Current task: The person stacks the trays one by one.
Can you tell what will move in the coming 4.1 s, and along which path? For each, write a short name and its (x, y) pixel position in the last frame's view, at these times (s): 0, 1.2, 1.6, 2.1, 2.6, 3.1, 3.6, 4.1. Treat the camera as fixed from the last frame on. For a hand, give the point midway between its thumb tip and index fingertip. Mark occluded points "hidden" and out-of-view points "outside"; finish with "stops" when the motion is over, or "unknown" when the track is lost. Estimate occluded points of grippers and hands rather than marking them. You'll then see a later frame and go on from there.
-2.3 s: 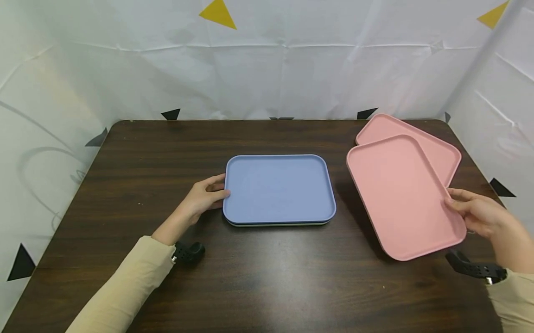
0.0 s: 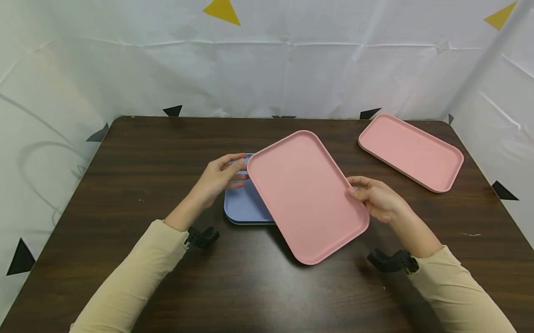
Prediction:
pink rectangular tray: (307, 194) (294, 190) (291, 177) (289, 161) (289, 155) (288, 154) (289, 156) (288, 161)
left hand: (249, 159) (240, 166) (234, 163) (233, 164) (235, 165) (234, 165) (234, 163) (230, 158)
right hand: (342, 185) (343, 176) (351, 172) (344, 171) (341, 168) stops

